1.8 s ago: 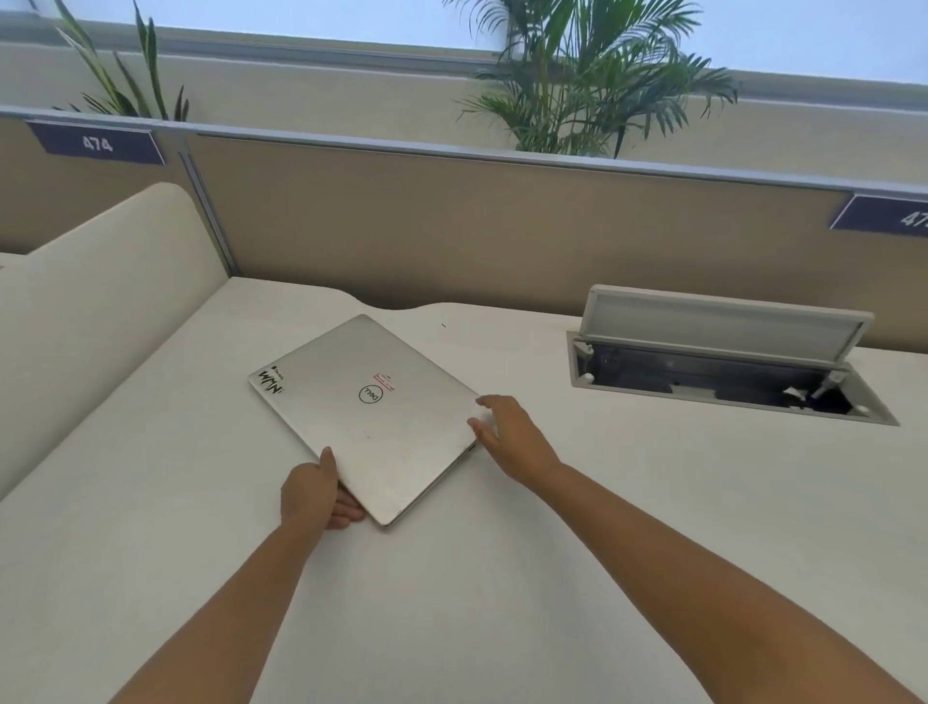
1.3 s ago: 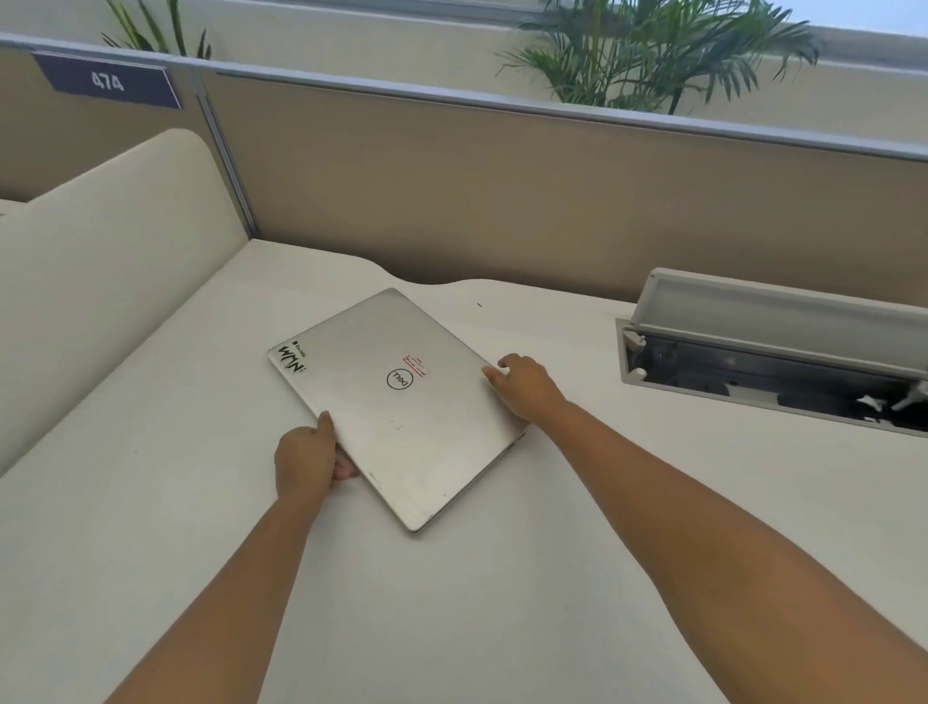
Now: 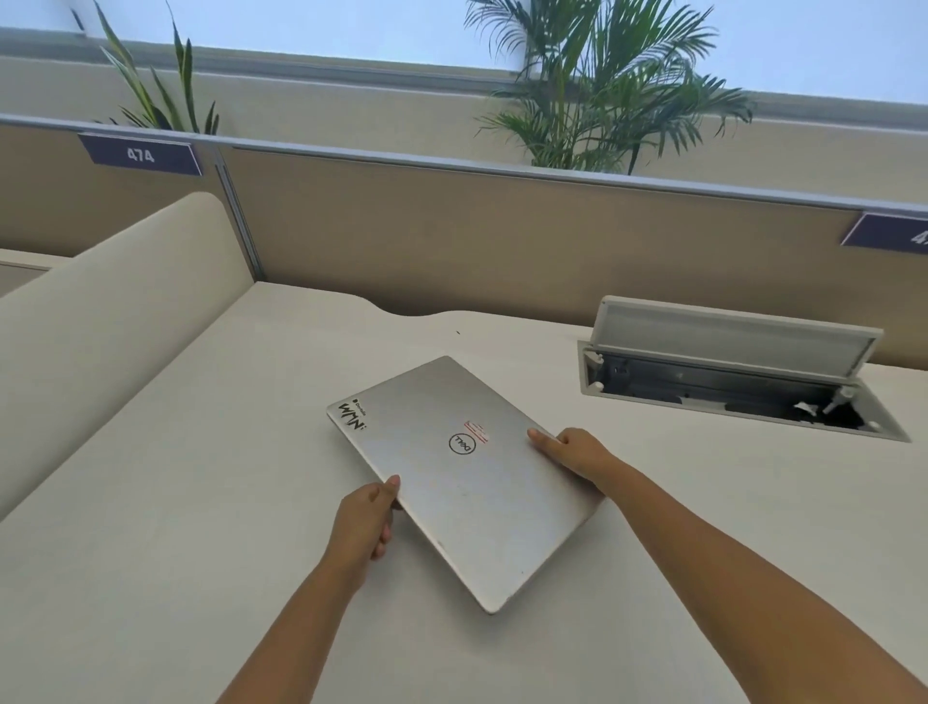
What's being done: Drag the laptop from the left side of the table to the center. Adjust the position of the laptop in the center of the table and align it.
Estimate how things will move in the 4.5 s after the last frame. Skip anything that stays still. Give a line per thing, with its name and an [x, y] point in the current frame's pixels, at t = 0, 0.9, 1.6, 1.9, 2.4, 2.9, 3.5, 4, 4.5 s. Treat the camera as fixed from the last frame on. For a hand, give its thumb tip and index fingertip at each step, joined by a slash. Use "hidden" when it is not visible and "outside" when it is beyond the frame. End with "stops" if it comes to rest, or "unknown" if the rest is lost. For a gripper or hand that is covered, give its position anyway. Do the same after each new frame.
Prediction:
silver Dell laptop: [465, 459] [588, 565] [620, 646] [618, 651] [621, 648] [624, 650] [629, 655] [617, 640] [622, 641]
left hand: [396, 477]/[398, 508] [524, 612]/[534, 663] outside outside outside outside [532, 616]/[538, 659] [510, 544]/[470, 551] [491, 527]/[481, 561]
right hand: [527, 428]/[558, 459] [690, 495]/[704, 535] [719, 567]/[750, 611] [716, 576]/[741, 620] [714, 576]/[738, 609] [723, 585]/[746, 613] [753, 668]/[817, 632] outside outside

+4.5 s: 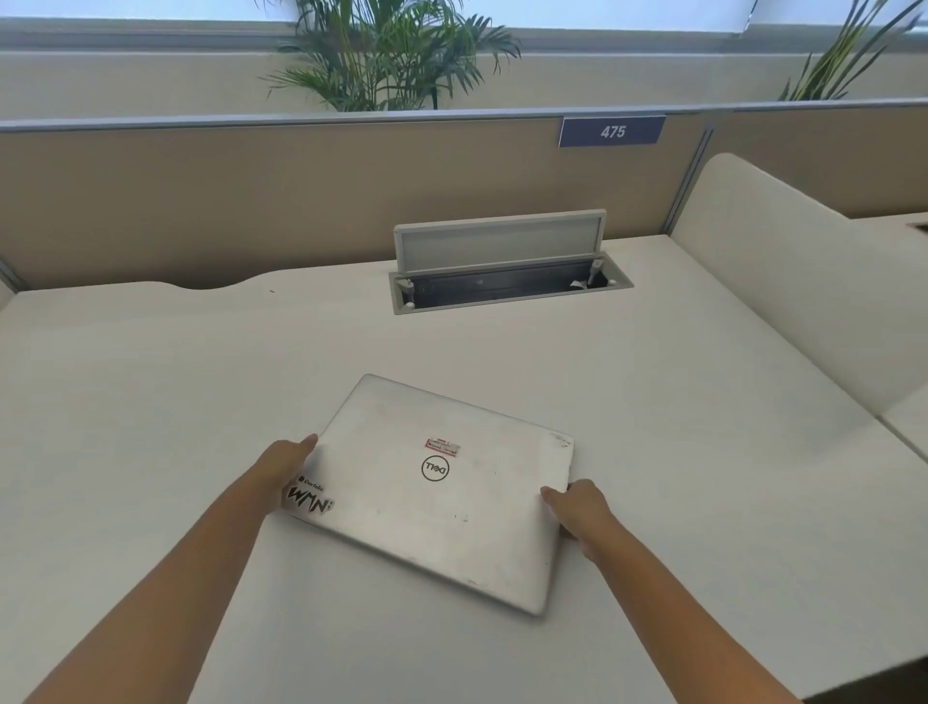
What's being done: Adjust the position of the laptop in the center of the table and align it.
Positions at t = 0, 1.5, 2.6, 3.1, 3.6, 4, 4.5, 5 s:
silver Dell laptop: [434, 479] [408, 466] stops
left hand: [316, 437]/[310, 464] [266, 509]/[275, 511] [270, 503]/[276, 505] [266, 501]/[271, 510] [265, 504]/[268, 507] [264, 523]/[266, 522] [360, 566]/[343, 499] [360, 550]/[344, 506]
right hand: [542, 489]/[555, 499] [516, 418]/[509, 429] [507, 419]/[500, 429] [505, 425]/[512, 433] [505, 425]/[506, 438] [473, 465]/[486, 437] [456, 516]/[449, 462] [459, 531]/[451, 484]

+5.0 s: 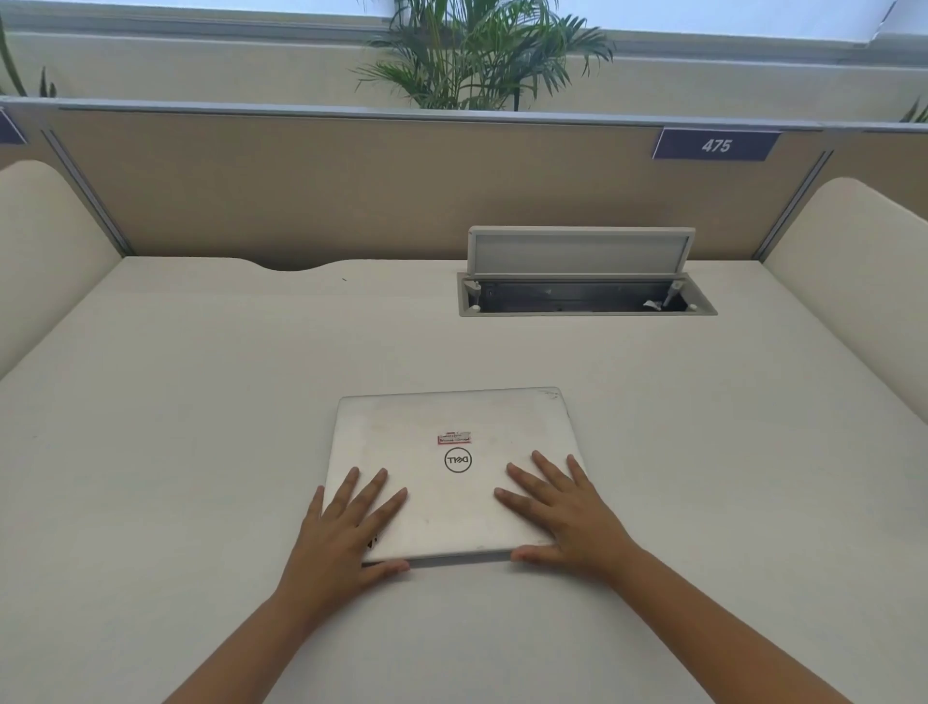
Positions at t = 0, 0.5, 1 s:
left hand: [409, 553]/[395, 504] [411, 515]/[390, 453] [419, 504]/[403, 449]
right hand: [510, 551]/[503, 500] [496, 503]/[504, 450] [497, 498]/[506, 447]

